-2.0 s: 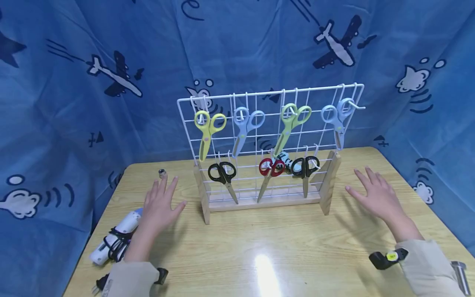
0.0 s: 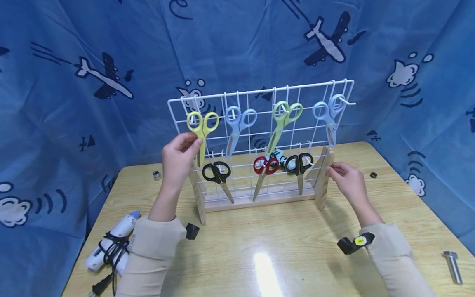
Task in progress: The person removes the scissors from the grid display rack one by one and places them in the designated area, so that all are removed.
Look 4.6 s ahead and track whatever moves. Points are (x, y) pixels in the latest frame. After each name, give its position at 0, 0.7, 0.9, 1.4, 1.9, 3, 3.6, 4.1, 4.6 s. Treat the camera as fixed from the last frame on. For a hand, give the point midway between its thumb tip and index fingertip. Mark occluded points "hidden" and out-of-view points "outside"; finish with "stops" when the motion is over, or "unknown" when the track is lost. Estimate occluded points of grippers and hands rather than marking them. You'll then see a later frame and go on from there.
yellow scissors: (202, 137) (226, 160) (241, 171) (280, 215) (299, 239) (310, 247) stops
left hand: (203, 139) (224, 159) (239, 172) (277, 210) (296, 232) (307, 240) (306, 241) (304, 238) (292, 223)

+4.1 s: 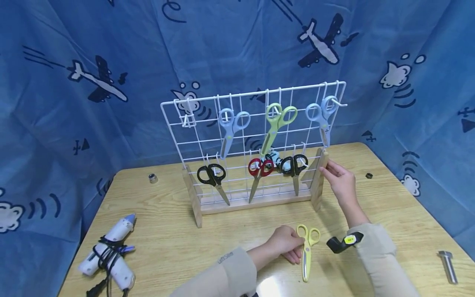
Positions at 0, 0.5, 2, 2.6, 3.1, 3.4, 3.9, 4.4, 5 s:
blue scissors: (229, 134) (229, 134) (229, 134) (229, 134) (229, 134) (232, 134) (235, 135) (252, 175) (273, 239)
left hand: (300, 239) (287, 224) (315, 264) (246, 162) (225, 135) (230, 136) (234, 138) (250, 176) (271, 233)

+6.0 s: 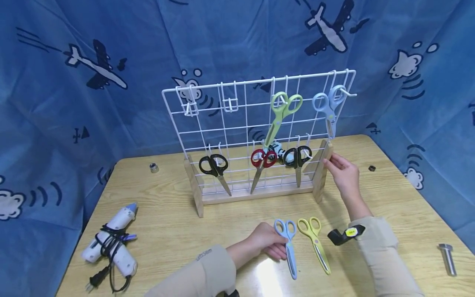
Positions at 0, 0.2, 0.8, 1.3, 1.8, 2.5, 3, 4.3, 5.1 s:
green scissors: (278, 120) (278, 120) (278, 120) (278, 120) (278, 120) (279, 121) (282, 122) (264, 173) (252, 236)
left hand: (286, 239) (285, 239) (282, 235) (276, 189) (268, 137) (275, 123) (281, 124) (263, 174) (252, 230)

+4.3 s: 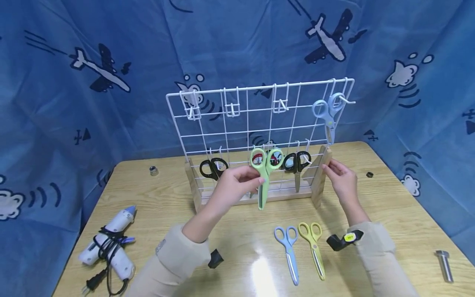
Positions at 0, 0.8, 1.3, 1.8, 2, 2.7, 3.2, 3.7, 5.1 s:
green scissors: (264, 177) (251, 239) (256, 249) (261, 251) (263, 251) stops
left hand: (263, 177) (251, 234) (255, 242) (260, 244) (261, 244) (261, 245) (268, 214) (300, 169) (326, 129)

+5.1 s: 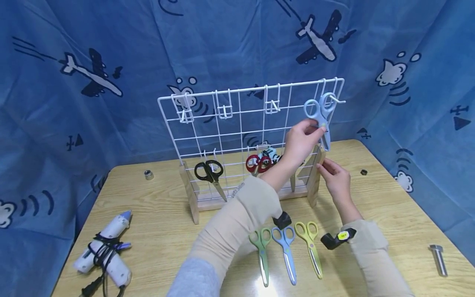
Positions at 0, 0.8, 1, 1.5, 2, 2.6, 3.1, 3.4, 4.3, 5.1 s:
blue scissors: (323, 123) (343, 139) (329, 151) (273, 187) (246, 225) (230, 250) (233, 252) (235, 252) (240, 253) (240, 253)
left hand: (319, 128) (336, 143) (323, 155) (273, 189) (247, 223) (233, 244) (236, 246) (237, 246) (237, 246) (281, 186)

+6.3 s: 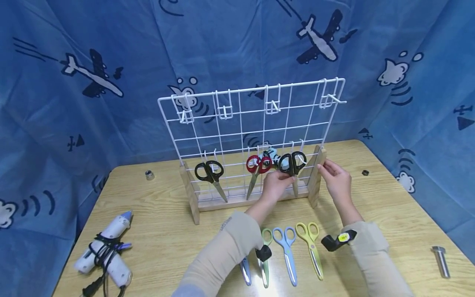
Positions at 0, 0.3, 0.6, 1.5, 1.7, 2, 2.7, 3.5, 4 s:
black-handled scissors: (293, 174) (296, 175) (296, 183) (231, 217) (217, 226) (206, 241) (209, 258) (213, 261) (212, 261)
left hand: (291, 176) (293, 177) (293, 185) (231, 215) (218, 223) (210, 238) (211, 255) (212, 258) (213, 250)

